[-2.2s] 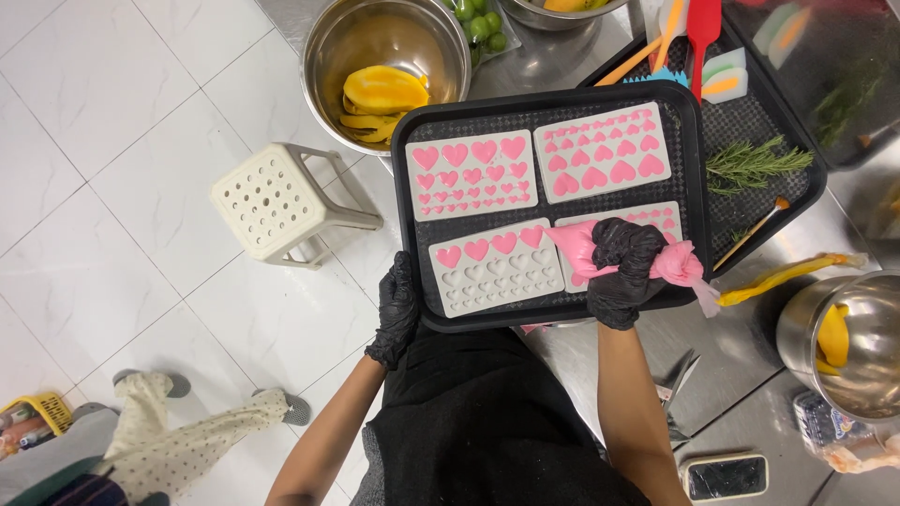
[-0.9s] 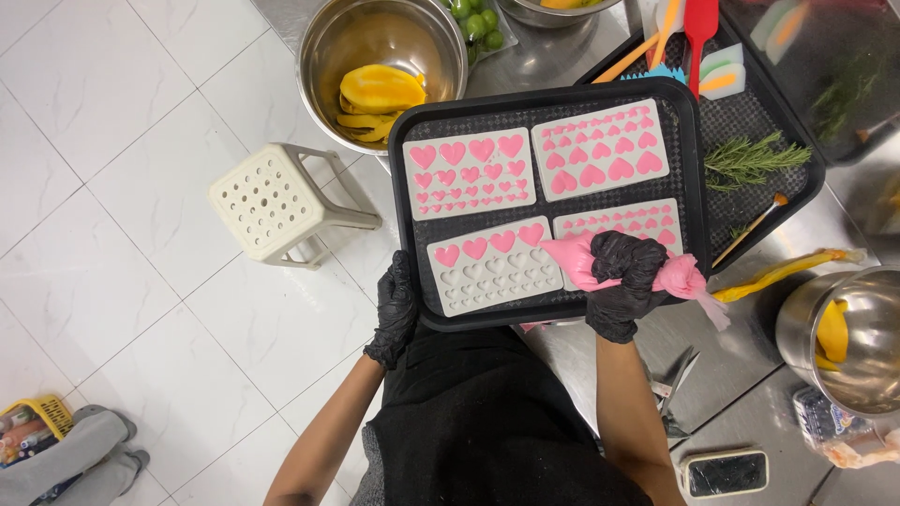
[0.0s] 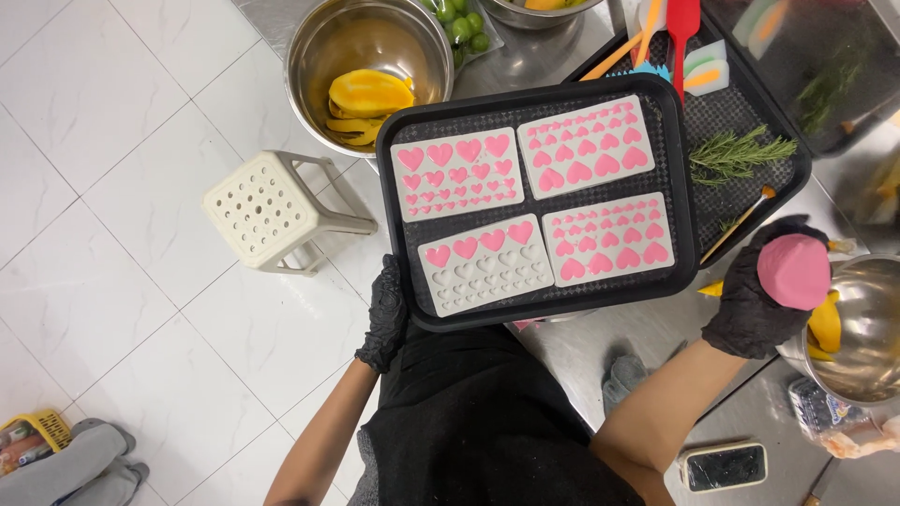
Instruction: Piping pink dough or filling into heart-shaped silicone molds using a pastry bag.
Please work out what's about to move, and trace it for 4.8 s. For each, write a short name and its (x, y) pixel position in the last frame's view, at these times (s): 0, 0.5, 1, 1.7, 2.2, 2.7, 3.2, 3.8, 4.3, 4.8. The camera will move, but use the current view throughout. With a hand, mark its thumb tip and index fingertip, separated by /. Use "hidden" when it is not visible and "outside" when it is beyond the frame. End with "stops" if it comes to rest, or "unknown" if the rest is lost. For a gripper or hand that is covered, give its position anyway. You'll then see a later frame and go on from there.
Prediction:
pink piping bag: (792, 271) (637, 254) (591, 253) (578, 275) (574, 276) (576, 282) (578, 274) (581, 281) (590, 276) (603, 275)
right hand: (780, 255)/(763, 254) (711, 235)/(692, 231) (646, 230)/(623, 238) (612, 256)/(583, 275) (600, 257)/(576, 277) (609, 266)/(580, 288) (606, 255)/(579, 275) (606, 262)/(578, 287) (645, 262)/(609, 281) (656, 262)/(617, 280)

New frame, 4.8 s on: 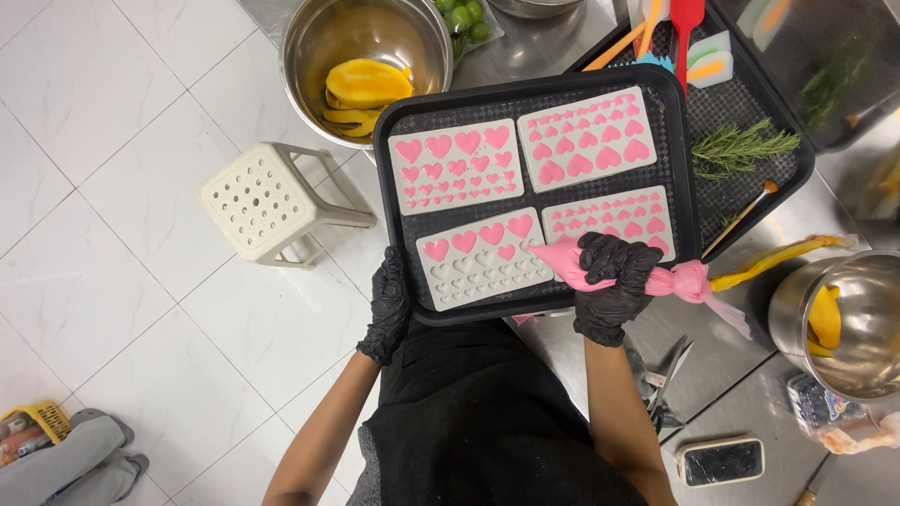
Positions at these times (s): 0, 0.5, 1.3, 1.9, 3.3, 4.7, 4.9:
pink piping bag: (605, 270) (598, 270) (601, 271) (604, 275) (623, 270) (552, 275) (555, 275)
right hand: (659, 256)/(620, 274) (641, 255)/(611, 273) (638, 255)/(608, 274) (636, 257)/(608, 275) (686, 249)/(654, 269) (576, 259)/(561, 278) (576, 260)/(563, 277)

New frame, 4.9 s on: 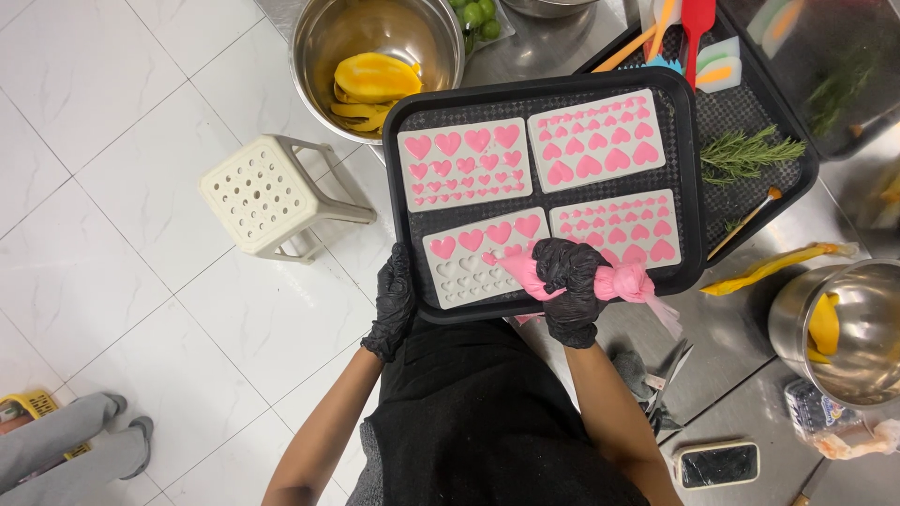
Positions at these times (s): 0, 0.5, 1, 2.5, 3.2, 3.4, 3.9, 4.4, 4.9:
pink piping bag: (558, 275) (561, 273) (568, 279) (532, 281) (536, 280) (539, 276) (539, 279) (508, 276) (505, 276)
right hand: (580, 261)/(567, 277) (578, 265)/(565, 278) (600, 257)/(574, 280) (543, 261)/(529, 287) (546, 262)/(531, 287) (548, 260)/(534, 282) (564, 258)/(547, 283) (516, 255)/(508, 282) (506, 257)/(501, 281)

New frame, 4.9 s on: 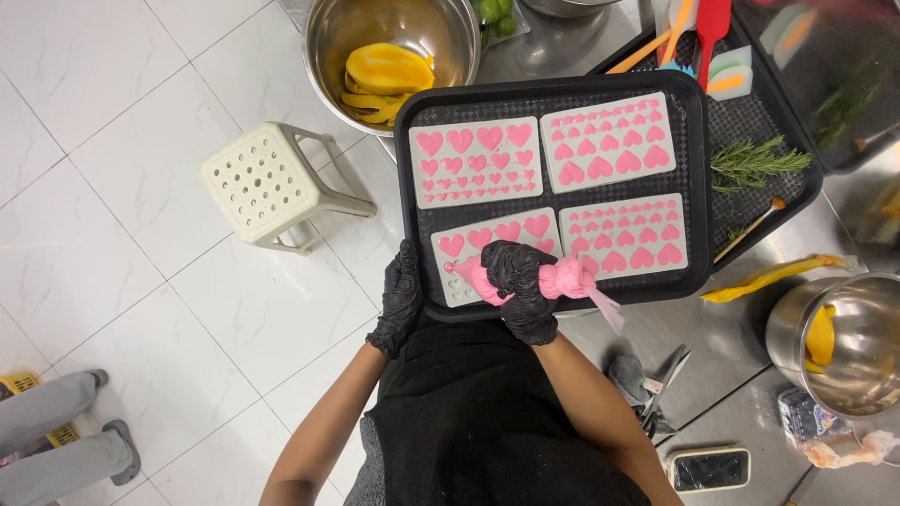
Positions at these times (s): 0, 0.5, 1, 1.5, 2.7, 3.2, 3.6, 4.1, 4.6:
pink piping bag: (515, 277) (516, 280) (520, 282) (526, 280) (518, 301) (523, 297) (525, 297) (553, 279) (541, 290)
right hand: (517, 258)/(510, 282) (521, 262)/(511, 285) (521, 266)/(512, 286) (541, 263)/(525, 286) (522, 284)/(514, 306) (530, 283)/(518, 304) (535, 279)/(525, 303) (595, 249)/(568, 280) (549, 278)/(543, 299)

